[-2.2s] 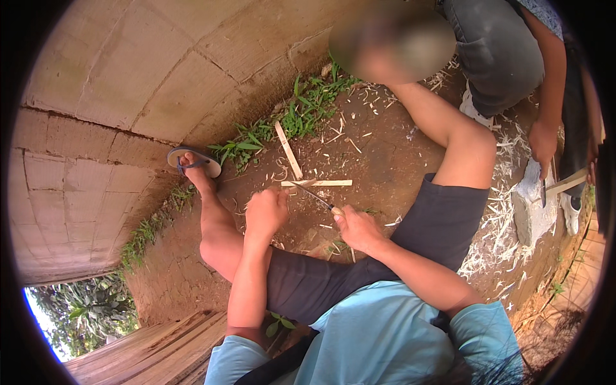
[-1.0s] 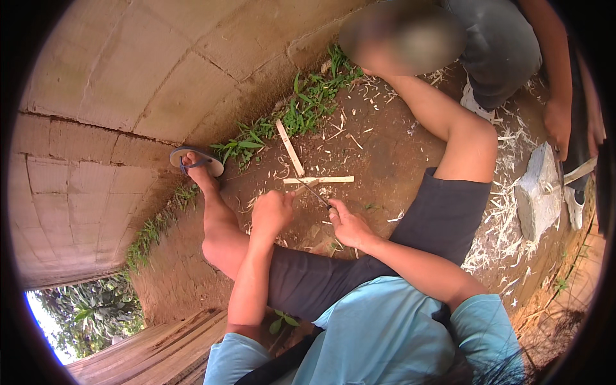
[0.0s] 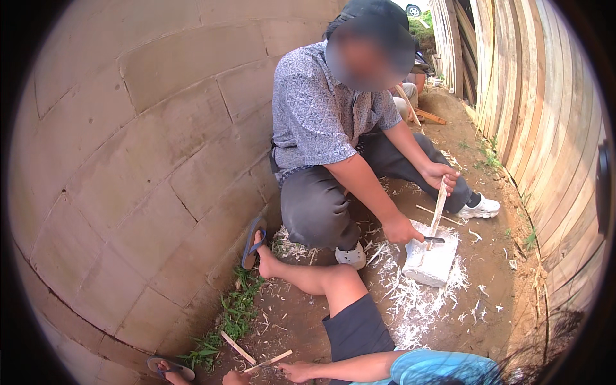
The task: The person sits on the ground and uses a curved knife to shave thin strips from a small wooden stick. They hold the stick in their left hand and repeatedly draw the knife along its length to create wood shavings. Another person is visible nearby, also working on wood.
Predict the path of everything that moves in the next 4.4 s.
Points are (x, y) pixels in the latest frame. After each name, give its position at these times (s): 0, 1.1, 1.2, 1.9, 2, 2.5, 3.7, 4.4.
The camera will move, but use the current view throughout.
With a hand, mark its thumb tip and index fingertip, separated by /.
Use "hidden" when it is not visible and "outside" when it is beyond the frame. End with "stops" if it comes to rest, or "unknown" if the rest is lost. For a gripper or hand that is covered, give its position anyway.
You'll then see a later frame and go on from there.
left hand: (249, 376)/(243, 377) (248, 374)/(245, 376) (250, 374)/(247, 376) (250, 370)/(245, 372) (250, 370)/(245, 372) (246, 368)/(240, 372) (255, 381)/outside (254, 382)/outside
right hand: (284, 372)/(278, 365) (290, 373)/(284, 365) (289, 370)/(284, 362) (290, 364)/(285, 355) (290, 364)/(285, 355) (290, 368)/(285, 359) (290, 382)/(282, 374) (286, 382)/(277, 374)

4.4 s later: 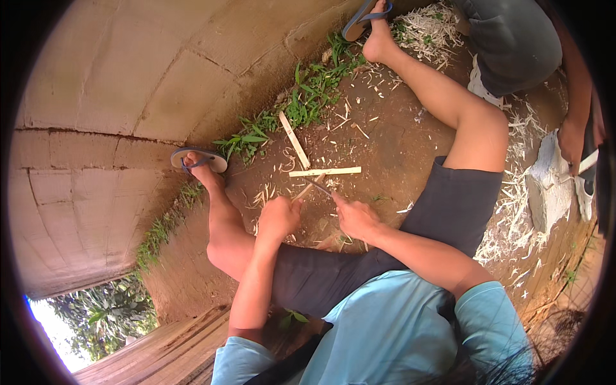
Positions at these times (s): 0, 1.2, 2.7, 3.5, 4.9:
right hand: (336, 214)/(330, 196) (337, 215)/(327, 198) (339, 211)/(334, 194) (340, 211)/(336, 195) (348, 209)/(349, 201)

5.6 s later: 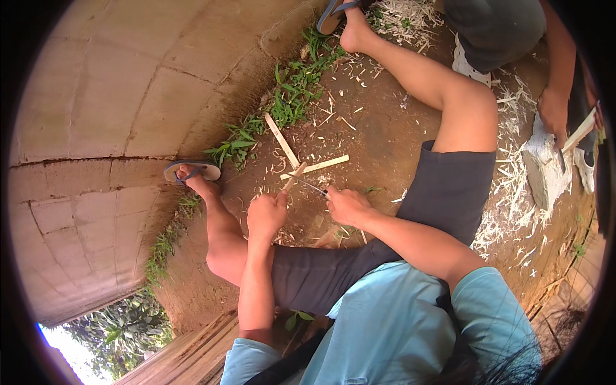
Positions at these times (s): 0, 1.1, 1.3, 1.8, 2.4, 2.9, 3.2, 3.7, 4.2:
curved knife with wooden handle: (317, 189) (316, 189) (317, 189) (311, 191) (319, 187) (319, 189) (319, 191) (322, 191) (329, 184)
left hand: (283, 192)/(278, 204) (285, 195)/(279, 207) (286, 193)/(279, 205) (285, 195)/(279, 206) (286, 194)/(278, 206) (287, 193)/(280, 201) (291, 189)/(284, 196) stops
right hand: (330, 204)/(333, 196) (330, 206)/(333, 197) (329, 206)/(332, 198) (327, 205)/(331, 199) (326, 204)/(331, 197) (333, 204)/(337, 195) (330, 204)/(333, 191) (328, 203)/(329, 189) (335, 195)/(337, 183)

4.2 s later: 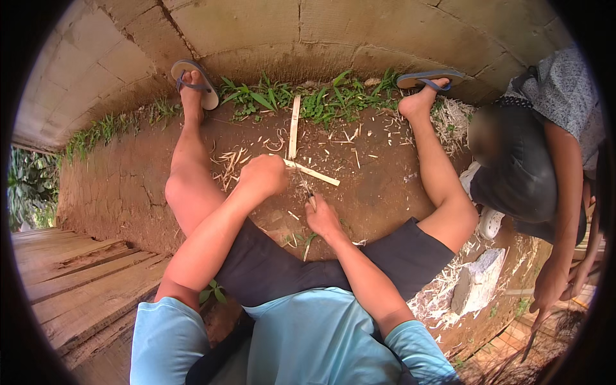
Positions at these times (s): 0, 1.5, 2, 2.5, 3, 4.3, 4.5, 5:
curved knife with wooden handle: (308, 192) (314, 190) (310, 186) (309, 187) (328, 166) (311, 168) (311, 186) (310, 189)
left hand: (287, 174)/(275, 174) (283, 180)/(275, 178) (287, 179)/(271, 181) (289, 173)/(275, 172) (284, 168)/(272, 170) (275, 171)/(271, 170) (285, 170)/(272, 170) (287, 169)/(274, 169)
right hand: (308, 204)/(314, 196) (311, 199)/(318, 194) (310, 200)/(306, 198) (310, 201)/(307, 199) (318, 187)/(326, 171) (317, 184)/(317, 182) (312, 195)/(319, 199) (309, 202)/(319, 201)

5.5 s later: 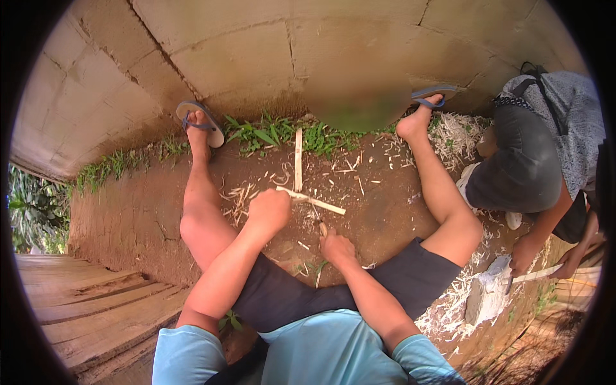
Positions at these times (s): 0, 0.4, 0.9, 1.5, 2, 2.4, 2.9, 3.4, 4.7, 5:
curved knife with wooden handle: (319, 219) (315, 220) hidden hidden hidden hidden (333, 200) (326, 207) (347, 194) (324, 203)
left hand: (283, 211)/(280, 209) (284, 205)/(274, 202) (273, 185)/(270, 180) (280, 182)/(275, 177) (275, 186)/(269, 181) (288, 191)/(284, 187) (293, 200)/(287, 194) (297, 195)/(288, 193) (301, 194)/(294, 195) (301, 196)/(293, 195)
right hand: (322, 237)/(333, 236) (318, 237)/(320, 234) unknown

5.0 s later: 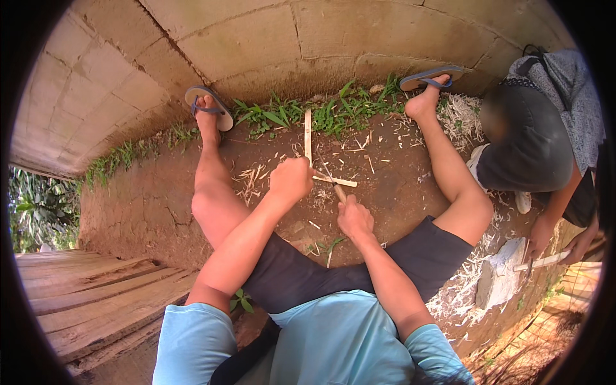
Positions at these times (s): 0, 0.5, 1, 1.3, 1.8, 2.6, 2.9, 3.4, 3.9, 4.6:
curved knife with wooden handle: (334, 183) (332, 180) (331, 189) (334, 189) (332, 193) (335, 196) (324, 197) (326, 195) (327, 194) (338, 194)
small wooden stick: (320, 175) (319, 175) (315, 179) (318, 177) (316, 178) (315, 177) (309, 176) (302, 174) (296, 172) (315, 175)
left hand: (311, 174)/(303, 173) (311, 182)/(301, 180) (305, 180)/(299, 179) (307, 179)/(300, 179) (305, 182)/(301, 179) (303, 184)/(298, 182) (298, 181)/(287, 178) (301, 165)/(291, 160) (294, 170)/(285, 165) (306, 176)/(298, 174)
right hand: (341, 204)/(351, 200) (343, 200)/(350, 199) (341, 209)/(348, 208) (343, 209)/(351, 208) (339, 213)/(347, 211) (338, 219)/(348, 216) (327, 221)/(331, 221) (331, 216)/(329, 210) (328, 215)/(327, 208) (343, 208)/(347, 205)

